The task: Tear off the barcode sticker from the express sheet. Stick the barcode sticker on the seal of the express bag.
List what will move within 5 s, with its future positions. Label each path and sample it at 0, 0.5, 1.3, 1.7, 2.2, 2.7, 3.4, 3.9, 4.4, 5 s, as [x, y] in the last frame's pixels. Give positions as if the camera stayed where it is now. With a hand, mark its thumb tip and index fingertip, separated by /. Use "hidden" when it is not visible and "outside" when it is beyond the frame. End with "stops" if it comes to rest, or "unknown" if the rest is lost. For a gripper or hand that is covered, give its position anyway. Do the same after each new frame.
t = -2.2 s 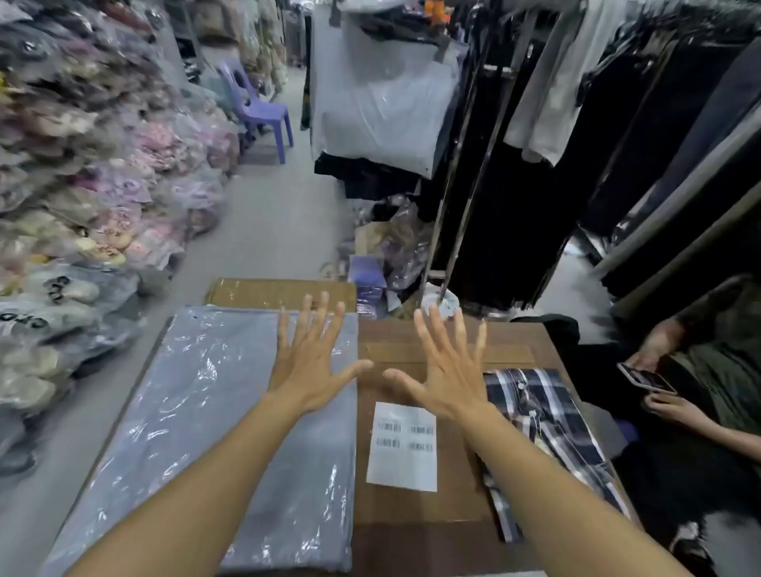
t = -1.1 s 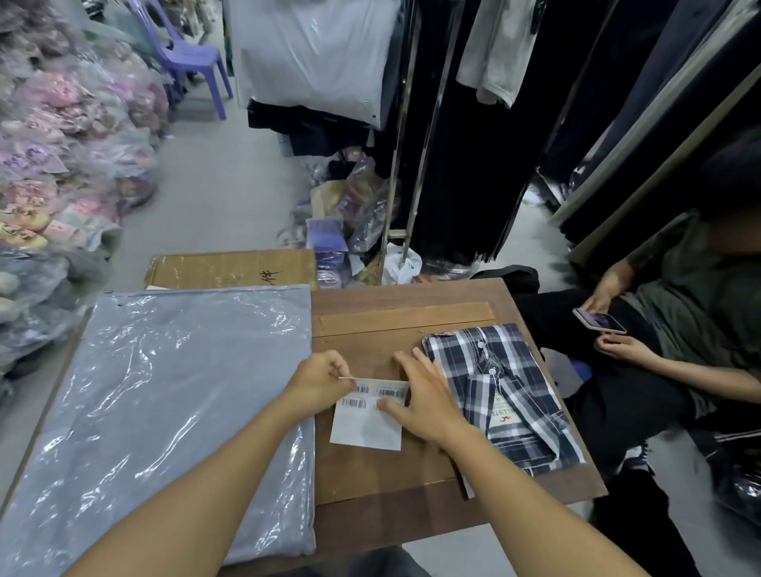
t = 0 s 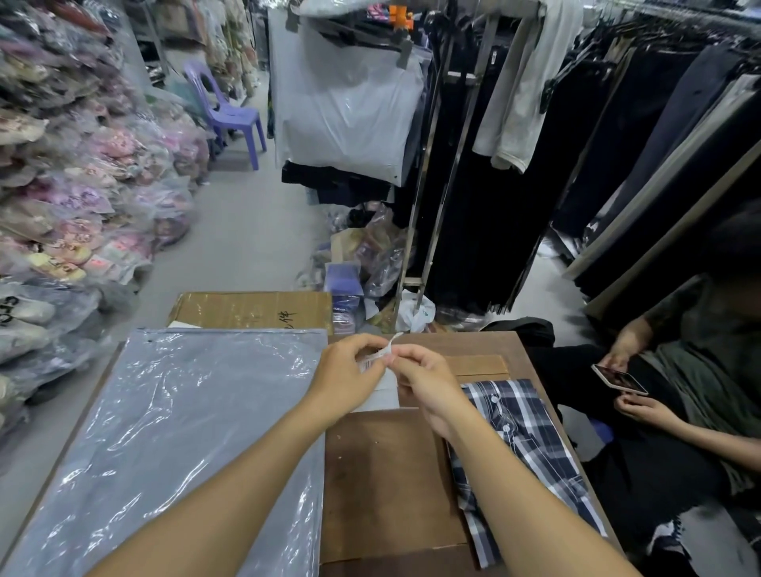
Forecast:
white barcode label sheet: [379, 383] [373, 391] [391, 428] [385, 426] [394, 426] stops
small barcode sticker: [383, 351] [383, 356] [343, 341] [345, 345] [356, 355] [368, 378] [353, 395] [336, 396] [338, 387] [337, 389]
grey translucent plastic bag: [190, 458] [190, 458] [190, 458] [190, 458] [190, 458] [203, 460] [241, 515] [241, 508] stops
left hand: [390, 356]/[389, 344] [379, 349]/[381, 350] [332, 327]/[338, 331] [336, 332]/[341, 335] [357, 368]/[361, 370] [289, 418]/[292, 346] [323, 494]/[319, 390] [334, 396]/[335, 386] [334, 390]/[324, 380] [329, 392]/[326, 385]
right hand: [384, 357]/[379, 355] [382, 361]/[379, 361] [418, 412]/[416, 415] [409, 436]/[399, 421] [357, 351]/[350, 359] [370, 376]/[362, 378] [361, 405]/[352, 402] [340, 404]/[338, 396] [347, 388]/[352, 380] [347, 388]/[351, 374]

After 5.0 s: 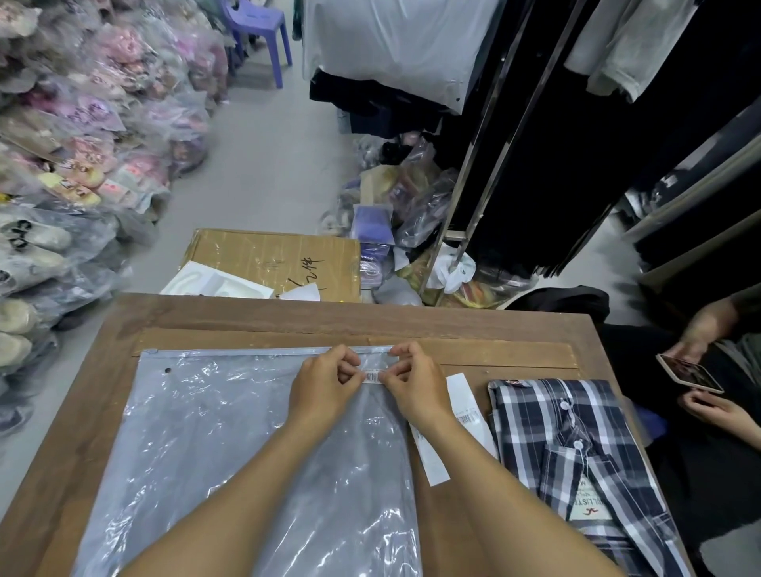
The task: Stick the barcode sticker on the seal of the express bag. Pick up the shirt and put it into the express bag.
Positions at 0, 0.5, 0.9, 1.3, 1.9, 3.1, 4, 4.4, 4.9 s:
small barcode sticker: [371, 376] [368, 377] [370, 376] [368, 375] hidden [343, 487] [327, 478] [308, 420] [329, 495]
grey translucent plastic bag: [256, 485] [256, 485] [256, 485] [256, 485] [222, 512] [229, 393] [221, 392] [202, 365] [215, 388]
left hand: [361, 376]/[357, 369] [372, 373]/[350, 355] [356, 374]/[348, 353] [363, 363]/[350, 351] [254, 396]/[247, 387] [272, 442]/[315, 355] [314, 370]/[309, 341] [256, 306]/[281, 293] [372, 375]/[366, 348]
right hand: [382, 373]/[388, 357] [367, 373]/[393, 363] [381, 374]/[402, 364] [373, 364]/[400, 357] [283, 361]/[295, 352] [328, 422]/[358, 391] [326, 417]/[333, 367] [338, 407]/[330, 363] [406, 374]/[398, 356]

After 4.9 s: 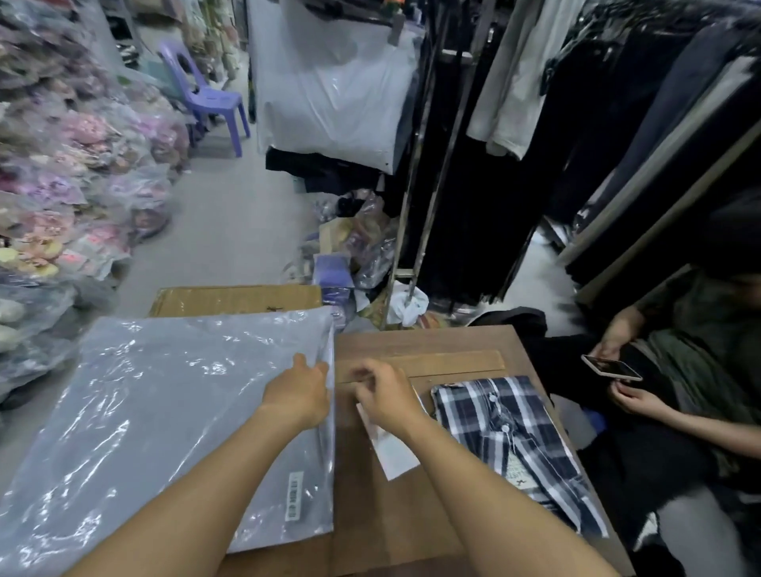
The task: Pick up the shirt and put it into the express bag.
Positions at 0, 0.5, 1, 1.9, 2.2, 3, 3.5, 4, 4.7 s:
grey translucent plastic bag: [184, 434] [194, 417] [194, 417] [194, 417] [194, 417] [194, 417] [194, 417] [180, 429] [171, 422]
folded plaid shirt: [514, 450] [507, 466] [507, 468] [410, 337] [312, 277] [325, 292] [421, 320] [427, 328] [367, 361]
left hand: [327, 388]/[322, 368] [457, 410]/[441, 415] [477, 444]/[455, 447] [389, 333]/[394, 330] [299, 286]/[304, 277] [261, 285]/[299, 293] [353, 401]/[326, 388] [324, 395]/[326, 401] [288, 348]/[292, 348]
right hand: [357, 384]/[350, 371] [511, 387]/[519, 380] [531, 416]/[554, 431] [441, 288]/[438, 299] [429, 245]/[408, 270] [354, 301]/[353, 298] [438, 321]/[433, 314] [442, 331]/[440, 322] [383, 362]/[383, 344]

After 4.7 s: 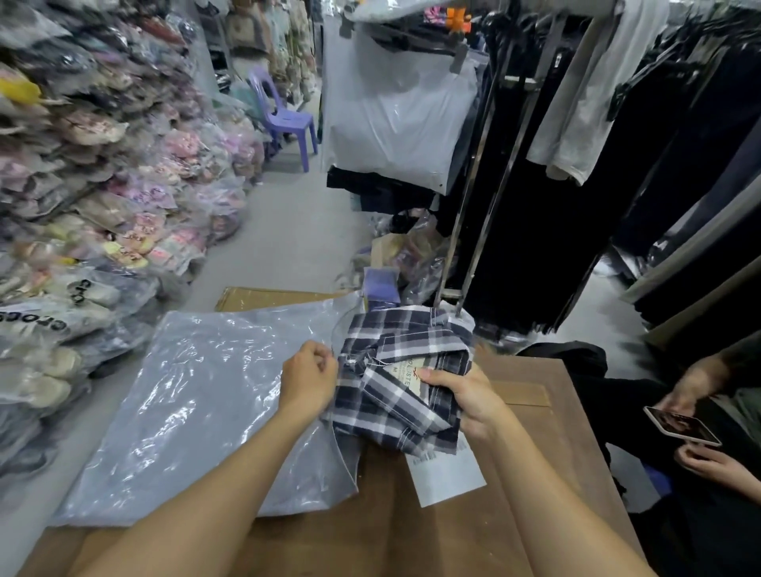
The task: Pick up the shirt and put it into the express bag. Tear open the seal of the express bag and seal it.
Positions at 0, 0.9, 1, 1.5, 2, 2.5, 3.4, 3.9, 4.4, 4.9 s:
small barcode sticker: hidden [312, 480] [305, 489] [305, 496] [314, 492] [316, 494] [321, 497] [322, 495] [325, 490] [377, 440]
grey translucent plastic bag: [220, 410] [234, 417] [232, 419] [225, 424] [224, 428] [224, 431] [223, 425] [230, 416] [240, 407] [262, 422]
folded plaid shirt: [401, 377] [270, 402] [253, 402] [243, 403] [244, 403] [259, 407] [274, 405] [280, 401] [283, 397] [288, 399]
left hand: [328, 355]/[332, 356] [341, 372]/[343, 371] [336, 377]/[339, 375] [344, 390]/[347, 388] [353, 380]/[356, 387] [368, 323]/[372, 328] [360, 308]/[361, 317] [359, 303]/[359, 312] [360, 297]/[362, 305] [320, 335]/[307, 321]
right hand: [416, 380]/[419, 362] [339, 393]/[332, 391] [325, 392]/[314, 389] [389, 344]/[383, 352] [375, 331]/[373, 338] [373, 322]/[375, 334] [358, 398]/[367, 403] [350, 459]/[360, 461] [356, 526]/[363, 524] [400, 449]/[405, 463]

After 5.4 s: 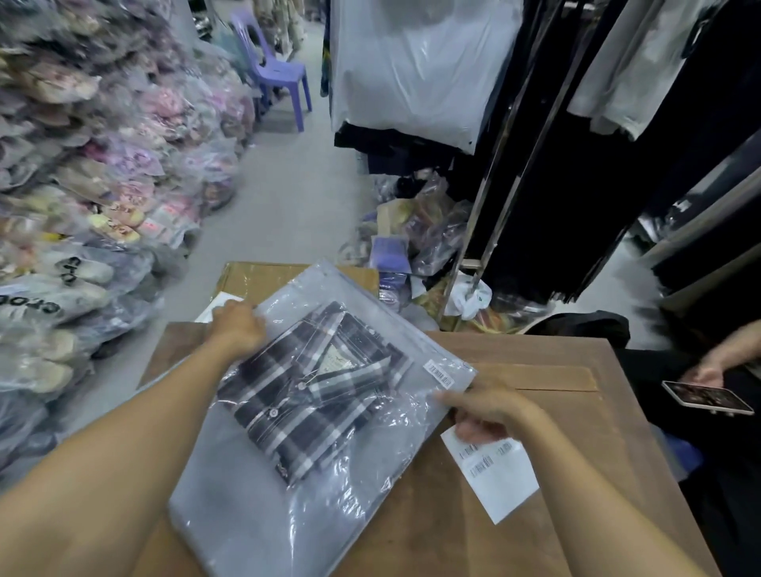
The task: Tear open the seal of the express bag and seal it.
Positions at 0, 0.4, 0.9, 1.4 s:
small barcode sticker: [439, 374] [438, 344] [436, 287] [439, 283]
grey translucent plastic bag: [303, 422] [312, 421] [357, 402] [360, 395]
folded plaid shirt: [312, 389] [317, 380] [360, 359] [360, 358]
left hand: [259, 317]/[252, 309] [228, 334]/[240, 327] [255, 366]/[253, 360] [279, 288]/[268, 290]
right hand: [433, 395]/[453, 417] [419, 429]/[421, 429] [459, 348]/[466, 353] [465, 277]/[470, 296]

